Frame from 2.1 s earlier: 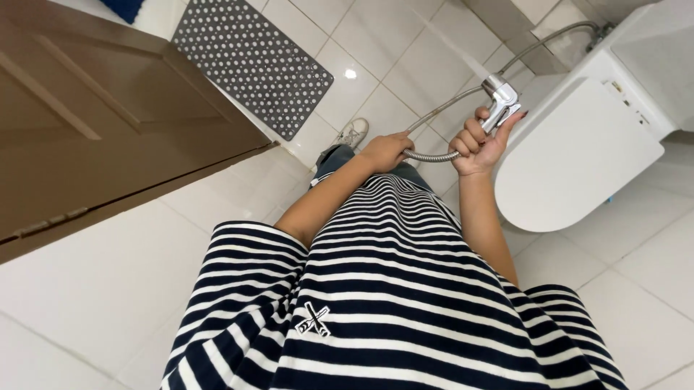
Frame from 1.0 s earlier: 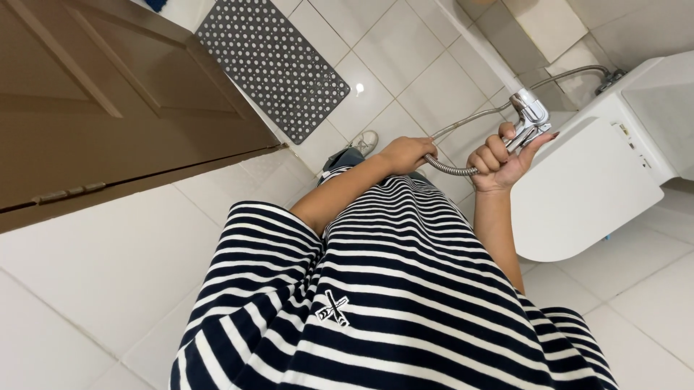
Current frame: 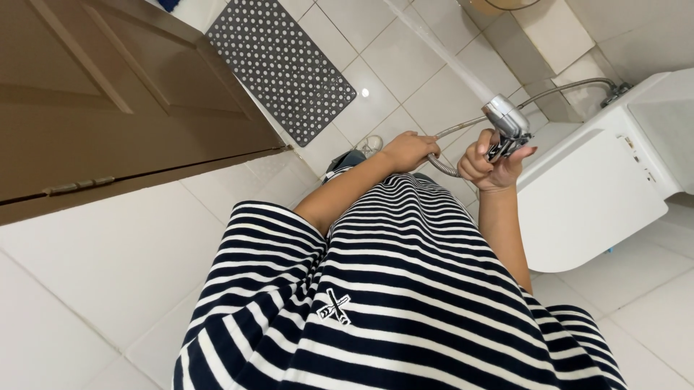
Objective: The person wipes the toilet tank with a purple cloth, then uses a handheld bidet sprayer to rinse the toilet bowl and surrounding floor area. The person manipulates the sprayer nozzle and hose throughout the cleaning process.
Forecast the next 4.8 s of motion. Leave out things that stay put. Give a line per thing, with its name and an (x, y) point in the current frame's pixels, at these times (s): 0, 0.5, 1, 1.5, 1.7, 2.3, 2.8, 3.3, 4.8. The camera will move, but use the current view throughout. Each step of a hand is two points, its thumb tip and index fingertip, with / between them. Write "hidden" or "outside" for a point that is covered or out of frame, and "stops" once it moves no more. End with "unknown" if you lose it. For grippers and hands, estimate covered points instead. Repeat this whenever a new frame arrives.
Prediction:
chrome handheld bidet sprayer: (507, 125) (467, 135) (446, 124) (434, 124) (418, 132) (370, 149) (368, 146) (369, 151) (379, 164)
flexible metal sprayer hose: (461, 126) (496, 116) (491, 115) (490, 113) (485, 115) (472, 114) stops
left hand: (431, 158)/(435, 156) (428, 155)/(434, 153) (423, 153)/(430, 149) (423, 148)/(431, 140) (426, 150)/(431, 146) (421, 130)/(439, 123) (412, 112)/(438, 116) (424, 124)/(447, 127) (432, 158)/(442, 148)
right hand: (536, 147)/(484, 152) (499, 161)/(444, 129) (472, 156)/(427, 152) (455, 157)/(416, 142) (434, 169)/(407, 146) (384, 181)/(374, 153) (381, 182)/(372, 143) (382, 186)/(372, 147) (390, 197)/(388, 172)

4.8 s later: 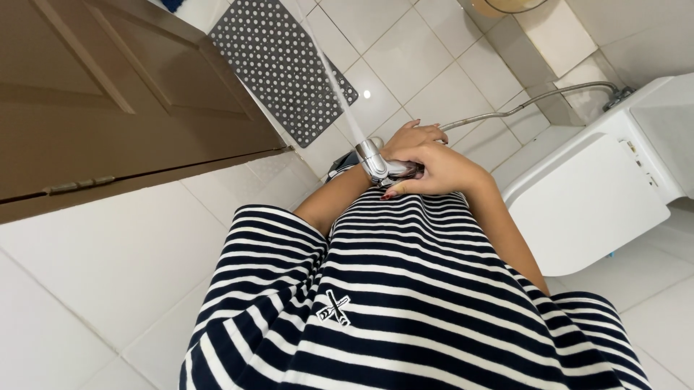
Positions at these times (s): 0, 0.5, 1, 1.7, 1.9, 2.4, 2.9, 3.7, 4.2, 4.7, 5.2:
chrome handheld bidet sprayer: (380, 166) (387, 173) (387, 170) (372, 157) (368, 152) (392, 133) (522, 127) (553, 185) (569, 223) (525, 209) (507, 202)
flexible metal sprayer hose: (475, 119) (476, 124) (480, 124) (479, 129) (473, 120) (489, 116) (588, 91) (572, 145) (570, 176) (570, 188) (547, 174)
left hand: (432, 160)/(443, 151) (435, 165)/(444, 156) (434, 170)/(444, 160) (403, 179)/(408, 162) (400, 175)/(405, 153) (423, 158)/(437, 119) (490, 184)/(518, 147) (479, 216)/(508, 202) (515, 232)/(521, 222) (495, 237)/(499, 223) (462, 234)/(467, 219)
right hand: (390, 199)/(389, 174) (400, 200)/(400, 186) (396, 200)/(396, 183) (383, 184)/(373, 156) (376, 181)/(364, 157) (387, 169)/(391, 141) (492, 155)/(503, 133) (532, 195)/(526, 191) (543, 225)/(554, 218) (510, 215)/(511, 226) (496, 207)/(497, 221)

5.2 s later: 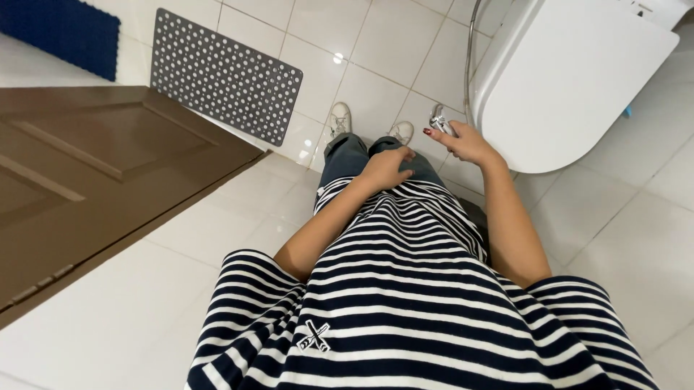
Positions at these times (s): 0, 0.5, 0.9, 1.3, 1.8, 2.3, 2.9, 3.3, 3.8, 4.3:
chrome handheld bidet sprayer: (440, 120) (425, 109) (369, 95) (320, 87) (364, 100) (413, 121) (328, 112) (279, 112) (340, 104) (473, 85)
flexible metal sprayer hose: (467, 70) (453, 68) (434, 59) (390, 49) (394, 52) (422, 64) (402, 67) (350, 55) (379, 60) (421, 56)
left hand: (411, 173)/(412, 156) (391, 169)/(391, 151) (366, 160)/(365, 143) (348, 159)/(348, 143) (357, 156)/(358, 140) (353, 161)/(353, 144) (345, 162)/(344, 147) (343, 161)/(342, 146) (354, 156)/(354, 142) (395, 143)/(399, 123)
right hand: (428, 132)/(442, 144) (412, 122)/(427, 128) (361, 113)/(378, 113) (318, 109)/(328, 103) (358, 128)/(368, 121) (400, 131)/(423, 144) (324, 128)/(342, 130) (284, 133)/(295, 128) (336, 136)/(345, 130) (433, 125)/(452, 88)

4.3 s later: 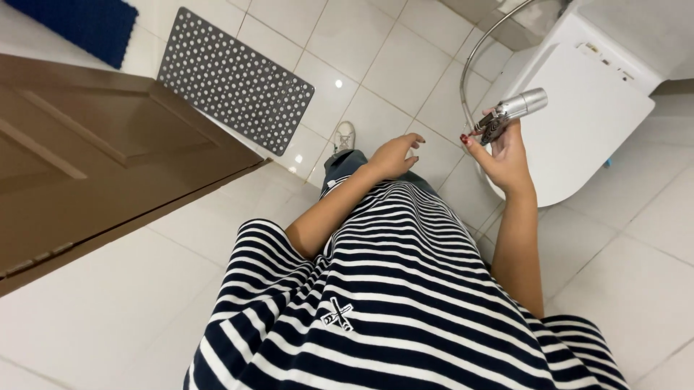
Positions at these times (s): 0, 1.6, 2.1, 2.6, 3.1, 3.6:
chrome handheld bidet sprayer: (507, 113) hidden outside outside outside outside
flexible metal sprayer hose: (463, 81) hidden outside outside outside outside
left hand: (416, 160)/(422, 142) outside outside outside outside outside

